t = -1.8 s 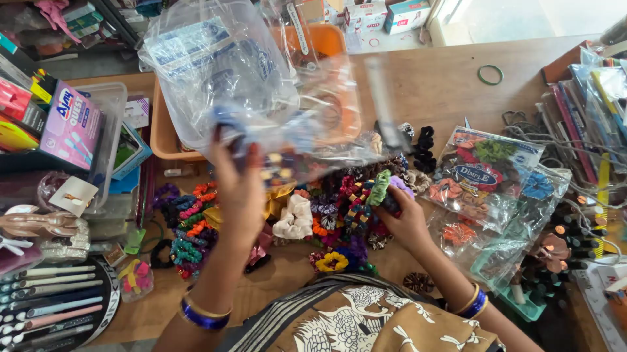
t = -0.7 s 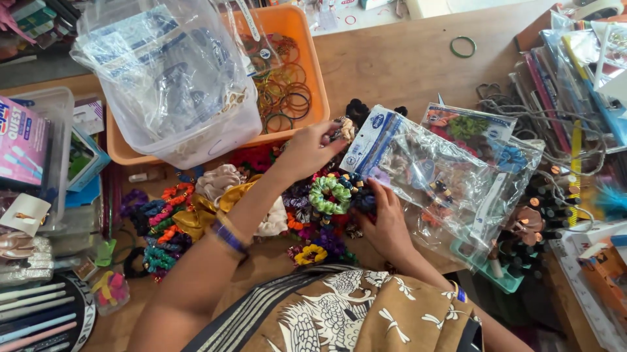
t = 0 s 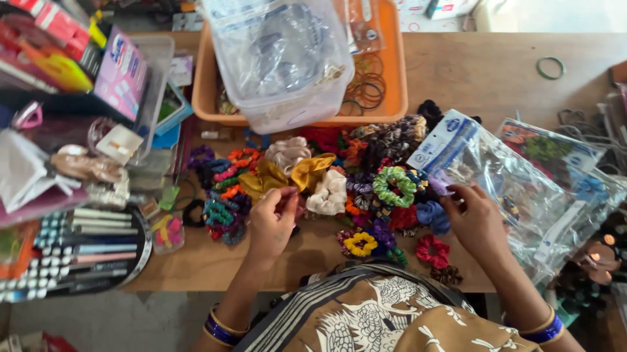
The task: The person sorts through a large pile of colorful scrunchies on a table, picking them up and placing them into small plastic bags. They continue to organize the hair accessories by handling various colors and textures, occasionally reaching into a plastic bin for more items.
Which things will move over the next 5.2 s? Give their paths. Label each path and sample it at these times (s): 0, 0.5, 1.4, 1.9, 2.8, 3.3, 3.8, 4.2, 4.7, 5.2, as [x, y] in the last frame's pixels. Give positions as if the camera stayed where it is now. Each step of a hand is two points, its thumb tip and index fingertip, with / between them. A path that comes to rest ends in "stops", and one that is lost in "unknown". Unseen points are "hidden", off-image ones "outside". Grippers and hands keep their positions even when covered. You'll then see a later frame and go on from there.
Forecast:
mustard yellow satin scrunchie: [263, 180] [263, 180] [263, 180] [279, 173] [277, 180] [298, 203] [260, 210] [214, 187] [229, 186] [228, 184]
mustard yellow satin scrunchie: [312, 170] [312, 170] [341, 156] [333, 188] [375, 151] [353, 165] [322, 157] [248, 176] [259, 176] [248, 160]
cream white scrunchie: [327, 194] [327, 194] [327, 194] [327, 194] [314, 193] [335, 203] [282, 181] [223, 180] [239, 183] hidden
pale blush satin scrunchie: [288, 154] [288, 154] [288, 154] [288, 154] [288, 154] [288, 154] [288, 154] [288, 154] [295, 169] [266, 192]
left hand: [296, 197]/[296, 192] [274, 214]/[270, 210] [240, 206]/[236, 200] [274, 188]/[276, 175] [290, 193]/[273, 173] [304, 229]/[299, 177] [255, 184]/[250, 167] [229, 186]/[210, 169] [248, 187]/[226, 175] [249, 191]/[228, 167]
right hand: [444, 200]/[448, 189] [360, 214]/[352, 190] [358, 165]/[357, 158] [333, 215]/[326, 186] [354, 172]/[363, 162] [327, 199]/[330, 172] [321, 188]/[314, 166] [303, 195]/[300, 182] [305, 169]/[306, 162] [288, 211]/[284, 204]

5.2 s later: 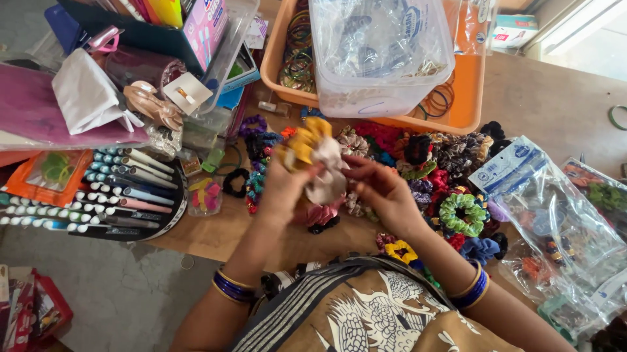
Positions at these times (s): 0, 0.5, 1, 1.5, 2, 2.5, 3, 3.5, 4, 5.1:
mustard yellow satin scrunchie: [289, 156] [243, 152] [315, 165] [346, 163] [350, 164] [354, 165] [359, 167] [309, 133] [308, 137] [290, 124]
mustard yellow satin scrunchie: [309, 139] [261, 129] [331, 149] [361, 147] [362, 147] [376, 159] [380, 154] [334, 121] [331, 124] [305, 110]
cream white scrunchie: hidden hidden hidden [381, 148] [387, 153] [393, 158] [398, 164] [356, 151] [309, 137] hidden
pale blush satin scrunchie: [328, 171] [284, 154] [346, 197] [361, 200] [378, 204] [382, 222] [379, 211] [326, 181] [324, 175] hidden
rose pink satin scrunchie: [321, 210] [328, 210] [364, 173] [393, 176] [385, 175] [400, 187] [400, 190] [353, 155] [350, 152] [338, 134]
large clear plastic bag: [382, 35] [382, 35] [382, 35] [382, 35] [382, 35] [382, 35] [382, 35] [382, 35] [382, 35] [470, 75]
left hand: [322, 164]/[302, 137] [278, 151]/[251, 128] [343, 171]/[323, 147] [375, 174]/[356, 143] [368, 175]/[361, 150] [382, 186]/[376, 162] [378, 178]/[377, 151] [325, 146]/[326, 128] [329, 148]/[325, 127] [315, 131]/[302, 102]
right hand: [353, 192]/[350, 185] [341, 211]/[335, 200] [380, 175]/[385, 166] [383, 190]/[386, 164] [402, 186]/[408, 168] [388, 191]/[389, 172] [395, 196]/[394, 179] [425, 72]/[429, 62] [422, 30]/outside [550, 63]/[557, 47]

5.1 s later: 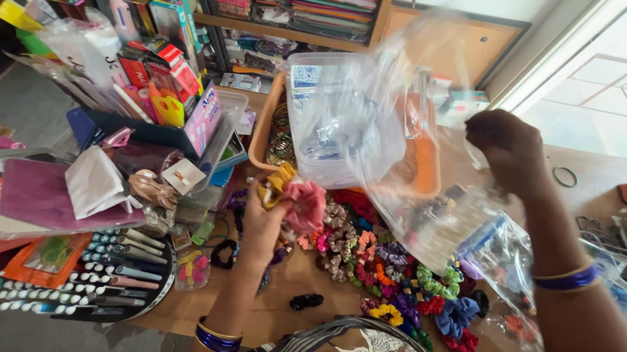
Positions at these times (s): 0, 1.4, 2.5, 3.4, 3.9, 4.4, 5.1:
mustard yellow satin scrunchie: [268, 194] [291, 229] [242, 46] [235, 1] [217, 102] [203, 188] hidden
mustard yellow satin scrunchie: [281, 180] [311, 219] [270, 30] outside [287, 59] [228, 159] [400, 255]
cream white scrunchie: hidden [301, 208] hidden outside [233, 97] [208, 186] hidden
pale blush satin scrunchie: hidden hidden hidden hidden hidden [249, 170] [411, 277]
rose pink satin scrunchie: [305, 205] [318, 250] [291, 38] outside [321, 54] [261, 188] [398, 308]
large clear plastic bag: [411, 147] [425, 217] [473, 97] hidden hidden hidden hidden
clear Dimple bag with blue header: [321, 108] [321, 108] [323, 86] [350, 50] [375, 131] [349, 222] [346, 233]
left hand: [291, 197]/[279, 173] [307, 247]/[308, 197] [286, 48]/[266, 22] outside [319, 51]/[282, 24] [261, 196]/[222, 164] [379, 294]/[386, 242]
right hand: [476, 131]/[478, 119] [384, 228]/[388, 220] [459, 165]/[450, 173] [323, 141]/[315, 128] [398, 190]/[424, 164] [386, 263]/[374, 229] [314, 267]/[309, 242]

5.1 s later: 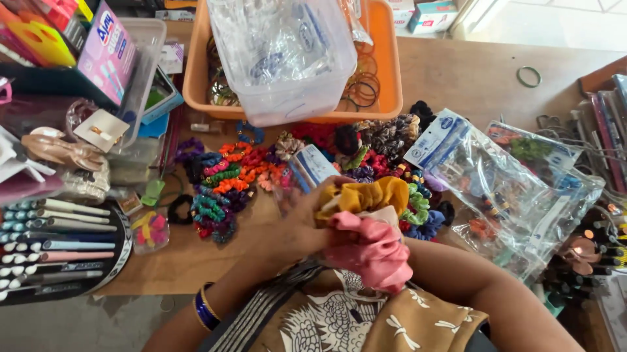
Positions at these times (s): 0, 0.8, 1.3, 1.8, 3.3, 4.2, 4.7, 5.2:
mustard yellow satin scrunchie: hidden hidden hidden [346, 160] hidden [331, 185] [312, 180] [312, 180]
mustard yellow satin scrunchie: [370, 196] [291, 160] [344, 142] [358, 135] hidden [349, 190] stops
pale blush satin scrunchie: [384, 217] hidden hidden [352, 183] hidden [373, 170] [364, 163] [349, 194]
rose pink satin scrunchie: [372, 250] [299, 197] [337, 177] [389, 149] [354, 227] [377, 182] [374, 185] hidden
clear Dimple bag with blue header: [315, 181] [266, 227] [269, 225] [248, 214] [304, 193] [326, 184] [315, 185] [305, 185]
left hand: [351, 239]/[356, 184] [278, 188]/[282, 172] [294, 199]/[281, 171] [325, 234]/[314, 221] [357, 209]/[356, 201] [323, 177]/[316, 144] [301, 162]/[304, 145] [305, 167]/[304, 146]
right hand: [285, 220]/[277, 196] [316, 175]/[303, 161] [347, 169]/[343, 155] [395, 150]/[380, 142] [342, 201]/[336, 192] [402, 173]/[404, 153] [380, 175]/[383, 175] [357, 203]/[351, 188]

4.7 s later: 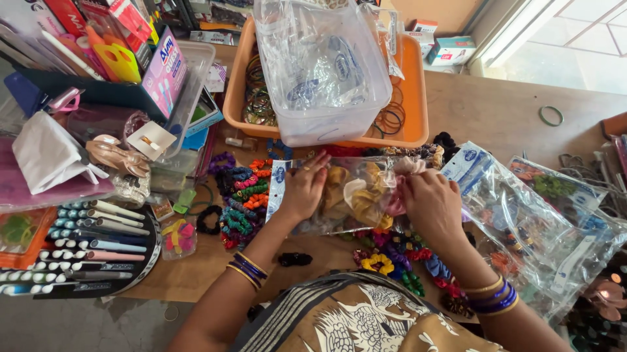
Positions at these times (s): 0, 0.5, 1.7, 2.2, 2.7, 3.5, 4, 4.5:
mustard yellow satin scrunchie: [335, 191] [335, 191] [320, 212] [317, 193] [321, 182] hidden hidden hidden
mustard yellow satin scrunchie: [369, 200] [369, 200] [337, 224] [332, 219] [321, 204] stops
cream white scrunchie: [356, 191] [356, 191] [318, 227] [313, 215] [310, 209] hidden hidden hidden
pale blush satin scrunchie: [407, 168] [395, 193] stops
rose pink satin scrunchie: [396, 198] hidden hidden hidden hidden [349, 194] [341, 175] [329, 173]
clear Dimple bag with blue header: [338, 196] [329, 195] [326, 202] [323, 199] [326, 196] [324, 192] [320, 191] [315, 195]
left hand: [325, 172]/[329, 157] [329, 178]/[328, 158] [293, 161]/[313, 154] [301, 172]/[313, 161] [306, 174]/[319, 165] [316, 182]/[315, 159] [330, 186]/[325, 158] [316, 173]/[315, 148]
right hand: [402, 189]/[405, 189] [379, 215]/[374, 200] [335, 229]/[314, 210] [344, 215]/[334, 189] [333, 215]/[323, 199] [375, 229]/[361, 203] [327, 219]/[319, 194] [327, 206]/[316, 189]

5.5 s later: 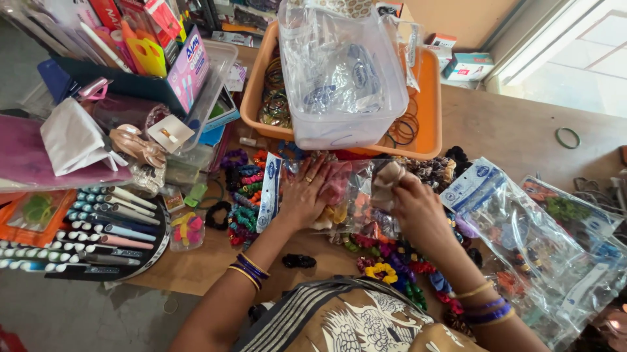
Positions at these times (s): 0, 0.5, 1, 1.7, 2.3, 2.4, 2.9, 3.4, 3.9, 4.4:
pale blush satin scrunchie: [388, 184] [351, 202] [359, 195] [359, 195] [359, 195] [359, 195] hidden hidden hidden hidden
clear Dimple bag with blue header: [328, 196] [320, 195] [324, 194] [323, 196] [322, 190] [321, 191] [484, 131] [420, 116] stops
left hand: [330, 191]/[329, 161] [335, 190]/[327, 159] [364, 205]/[347, 167] [365, 234]/[365, 178] [353, 248]/[369, 230] [357, 234]/[368, 226] [318, 157]/[326, 135] [281, 198]/[284, 194] [308, 220]/[317, 213] [328, 225]/[335, 220]
right hand: [392, 208]/[390, 188] [355, 208]/[351, 198] [386, 187]/[381, 182] [383, 197]/[376, 187] [371, 199]/[371, 178] [388, 200]/[370, 184] [562, 135]/[575, 120] [405, 155]/[401, 135] [354, 221]/[353, 211] [359, 212]/[341, 189]

